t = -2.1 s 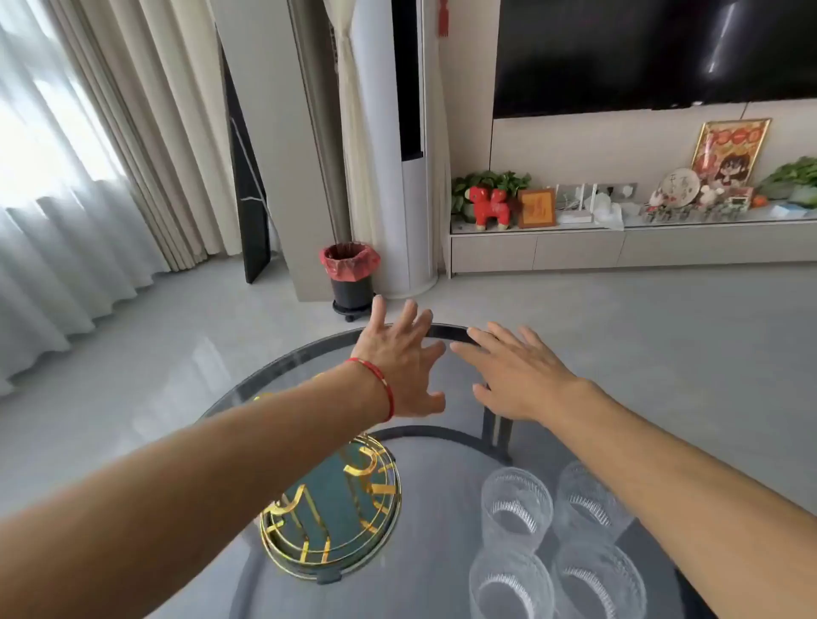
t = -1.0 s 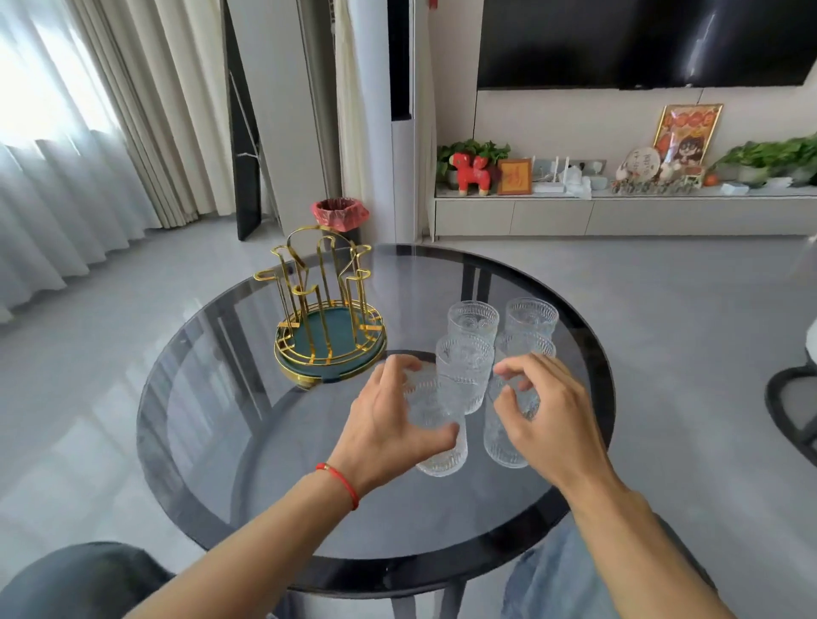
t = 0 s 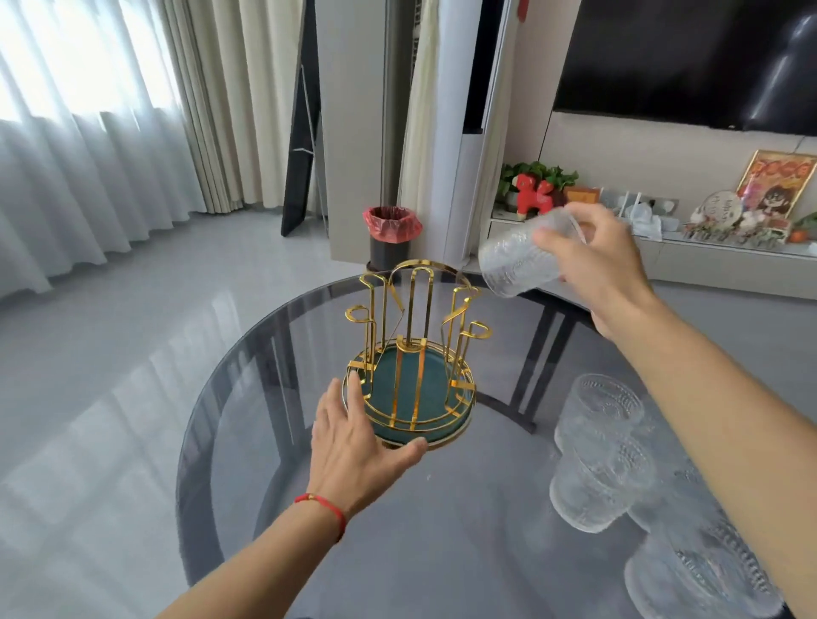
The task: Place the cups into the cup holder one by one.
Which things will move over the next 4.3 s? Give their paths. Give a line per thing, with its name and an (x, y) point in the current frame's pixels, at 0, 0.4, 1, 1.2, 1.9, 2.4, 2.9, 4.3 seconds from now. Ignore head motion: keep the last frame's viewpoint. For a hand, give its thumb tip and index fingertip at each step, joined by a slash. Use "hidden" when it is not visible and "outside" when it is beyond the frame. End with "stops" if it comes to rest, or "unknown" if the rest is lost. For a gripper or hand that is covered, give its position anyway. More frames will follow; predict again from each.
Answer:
clear ribbed glass cup: (530, 254) (424, 264) (417, 299) stops
clear ribbed glass cup: (696, 577) (696, 577) (696, 577) (696, 577) (696, 577) (681, 597) (501, 463) (368, 300)
left hand: (426, 436)/(358, 370) (426, 424)/(355, 374) (428, 418)/(355, 375) (422, 435)/(357, 377) (566, 582)/(562, 499) outside/(612, 524) (489, 448)/(478, 420) (403, 448)/(407, 402)
right hand: (537, 229)/(557, 207) (422, 252)/(425, 218) (417, 285)/(399, 264) (452, 263)/(440, 244) (688, 589)/(744, 507) outside/(688, 539) (535, 481)/(532, 430) (356, 295)/(356, 256)

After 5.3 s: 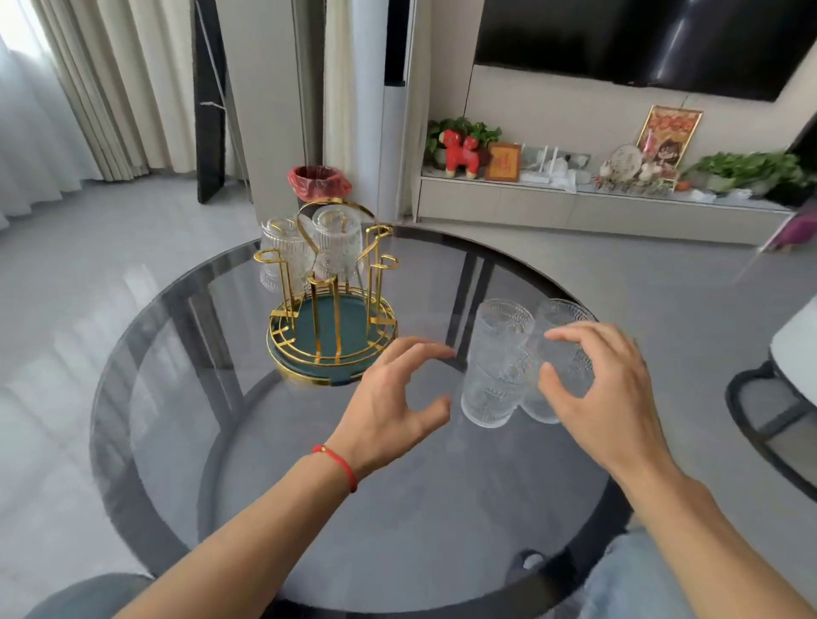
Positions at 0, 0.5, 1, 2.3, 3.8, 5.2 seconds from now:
clear ribbed glass cup: (495, 385) (500, 384) (444, 384) (388, 222) (383, 256) (383, 256)
clear ribbed glass cup: (551, 387) (551, 387) (551, 387) (551, 387) (551, 387) (418, 358)
left hand: (446, 398)/(452, 353) (527, 392)/(482, 332) (430, 386)/(424, 370) (385, 402)/(381, 346) (443, 416)/(439, 381) (375, 374)/(396, 321)
right hand: (545, 366)/(549, 341) (580, 383)/(581, 369) (478, 372)/(479, 356) (378, 221)/(380, 177) (562, 351)/(594, 331) (436, 347)/(432, 328)

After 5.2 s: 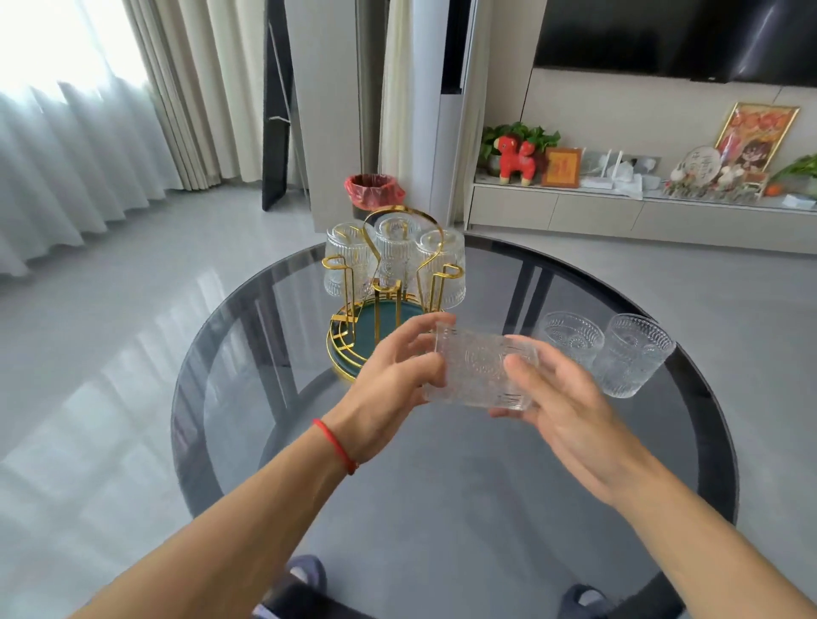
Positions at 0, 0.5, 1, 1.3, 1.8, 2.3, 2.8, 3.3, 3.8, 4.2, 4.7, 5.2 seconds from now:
clear ribbed glass cup: (480, 369) (377, 231) (339, 271) (340, 296) stops
clear ribbed glass cup: (568, 342) (568, 342) (568, 342) (568, 342) (568, 342) (568, 342) (567, 352) (532, 371) (511, 360) (501, 256) (433, 278) (445, 301)
left hand: (438, 383)/(458, 330) (387, 404)/(411, 376) (389, 409)/(397, 389) (385, 408)/(394, 396) (392, 397)/(401, 387) (508, 402)/(500, 356) (590, 361)/(548, 305) (547, 383)/(500, 339) (462, 432)/(455, 333) (439, 435)/(438, 356) (434, 427)/(433, 355) (432, 415)/(431, 349)
right hand: (502, 359)/(495, 338) (369, 217)/(395, 161) (308, 258)/(334, 211) (323, 278)/(338, 251) (396, 292)/(394, 281) (574, 397)/(573, 410) (602, 403)/(596, 417) (569, 360)/(533, 376) (539, 336)/(531, 318) (522, 220)/(537, 206) (422, 255)/(448, 223) (425, 286)/(461, 252)

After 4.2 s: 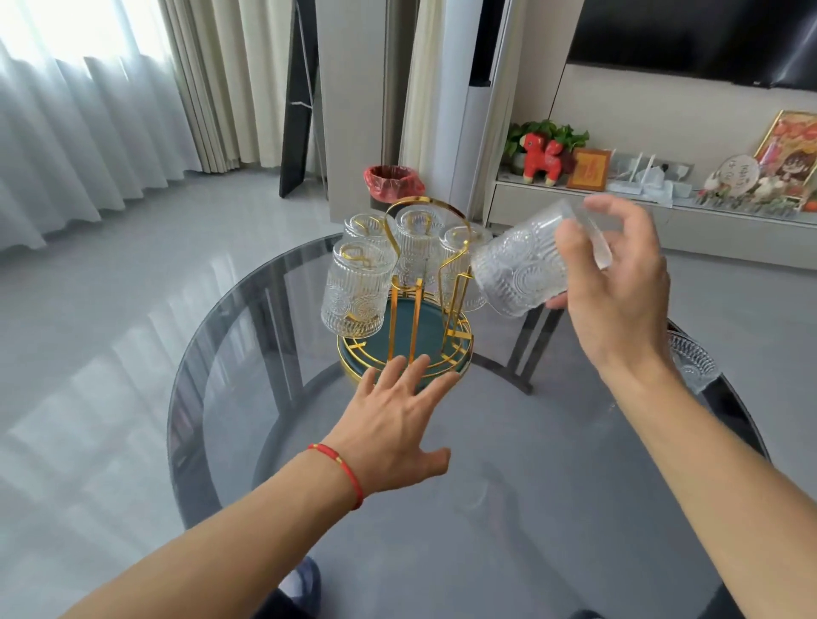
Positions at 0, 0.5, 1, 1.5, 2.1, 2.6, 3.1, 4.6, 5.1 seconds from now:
clear ribbed glass cup: (539, 259) (458, 278) (468, 303) stops
clear ribbed glass cup: (687, 364) (687, 364) (687, 364) (687, 364) (659, 376) (523, 394) (467, 391) (403, 315) (407, 313)
left hand: (452, 449)/(456, 363) (448, 440)/(451, 362) (446, 426)/(448, 354) (493, 420)/(504, 372) (506, 440)/(518, 387) (553, 448)/(497, 342) (473, 431)/(446, 353) (410, 432)/(413, 393) (435, 429)/(438, 362)
right hand: (568, 219)/(583, 204) (448, 252)/(478, 218) (448, 286)/(489, 251) (614, 385)/(621, 357) (624, 390)/(672, 366) (511, 453)/(516, 365) (503, 381)/(471, 371) (382, 303)/(411, 267) (506, 300)/(514, 268)

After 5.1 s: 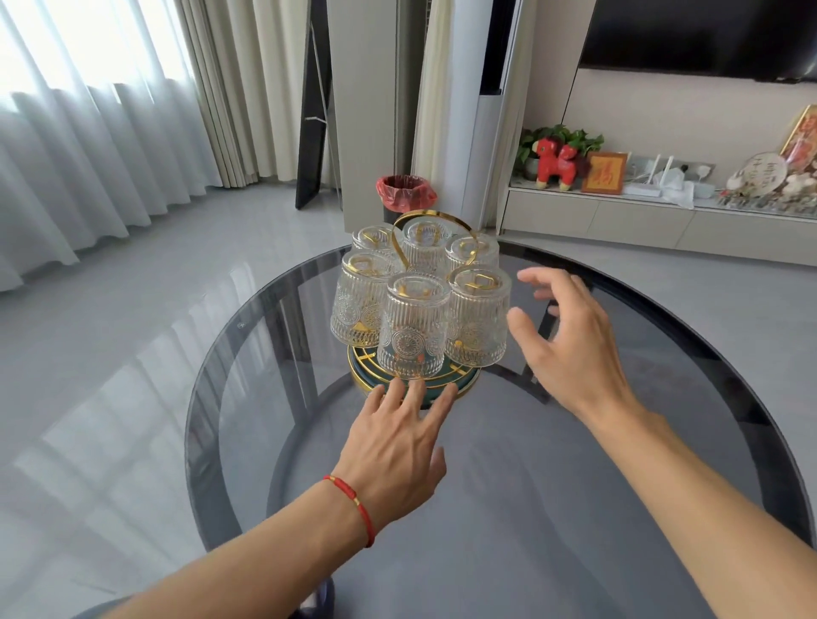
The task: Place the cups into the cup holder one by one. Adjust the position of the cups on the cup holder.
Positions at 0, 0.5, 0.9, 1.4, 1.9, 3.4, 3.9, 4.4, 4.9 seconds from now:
left hand: (443, 441)/(447, 373) (440, 443)/(435, 385) (437, 443)/(429, 387) (433, 444)/(429, 387) (434, 442)/(427, 387) (430, 449)/(431, 392) (431, 446)/(431, 389) (430, 451)/(430, 392) (430, 455)/(431, 397)
right hand: (513, 311)/(520, 278) (457, 310)/(493, 257) (472, 307)/(504, 259) (475, 310)/(491, 281) (496, 308)/(496, 275) (479, 231)/(483, 255) (464, 239)/(488, 251) (453, 184)/(441, 210) (416, 176)/(419, 229)

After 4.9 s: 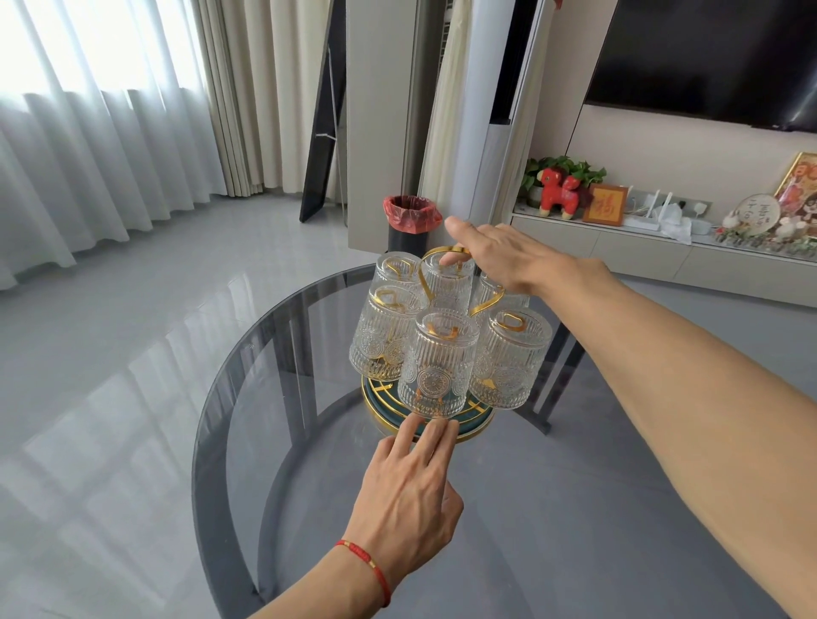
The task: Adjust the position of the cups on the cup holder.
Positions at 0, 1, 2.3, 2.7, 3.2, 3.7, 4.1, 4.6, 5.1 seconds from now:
right hand: (448, 213)/(443, 262) (430, 210)/(446, 233) (408, 230)/(398, 278) (392, 232)/(389, 273) (386, 232)/(385, 263) (389, 227)/(394, 268) (405, 265)/(402, 264) (371, 353)/(373, 287) (353, 354)/(356, 289)

